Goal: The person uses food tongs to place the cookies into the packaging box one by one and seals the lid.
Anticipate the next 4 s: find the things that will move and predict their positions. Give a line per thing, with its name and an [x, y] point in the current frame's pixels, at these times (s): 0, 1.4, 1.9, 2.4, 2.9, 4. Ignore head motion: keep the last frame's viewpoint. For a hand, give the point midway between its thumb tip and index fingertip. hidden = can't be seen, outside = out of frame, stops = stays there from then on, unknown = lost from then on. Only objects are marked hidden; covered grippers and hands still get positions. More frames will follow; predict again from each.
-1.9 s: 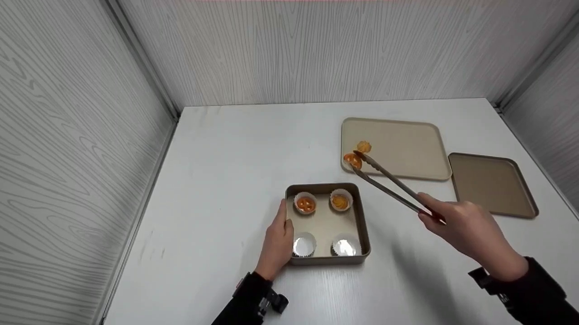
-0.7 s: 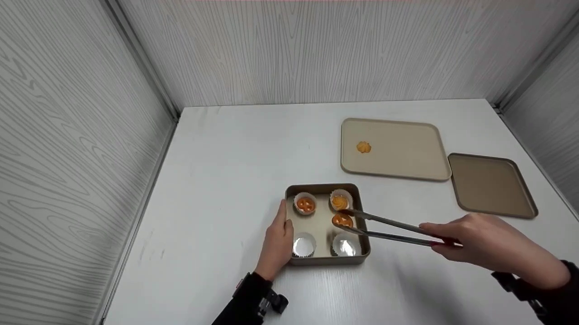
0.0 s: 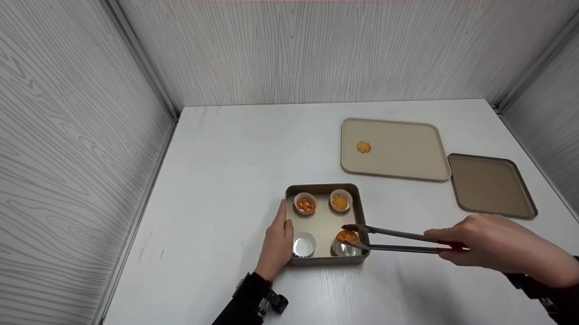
metal tongs with red handles: [410, 242] [403, 242] [400, 238] [402, 237] [405, 236] [406, 216]
white paper cookie cup: [346, 246] [342, 241] [340, 234] stops
right hand: [434, 247] [417, 244] [415, 240] [414, 240] [418, 240] [417, 224]

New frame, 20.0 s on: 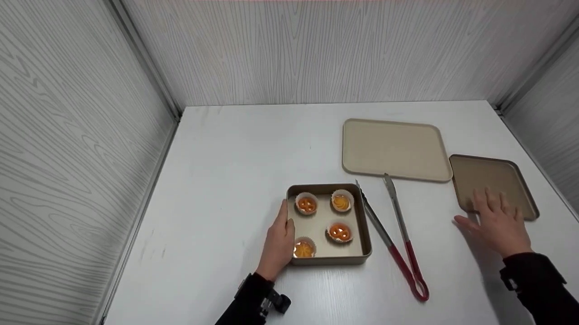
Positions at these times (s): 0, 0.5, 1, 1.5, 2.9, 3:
square gold tin lid: [493, 186] [493, 186] [495, 187] [494, 189] [481, 162] [473, 161]

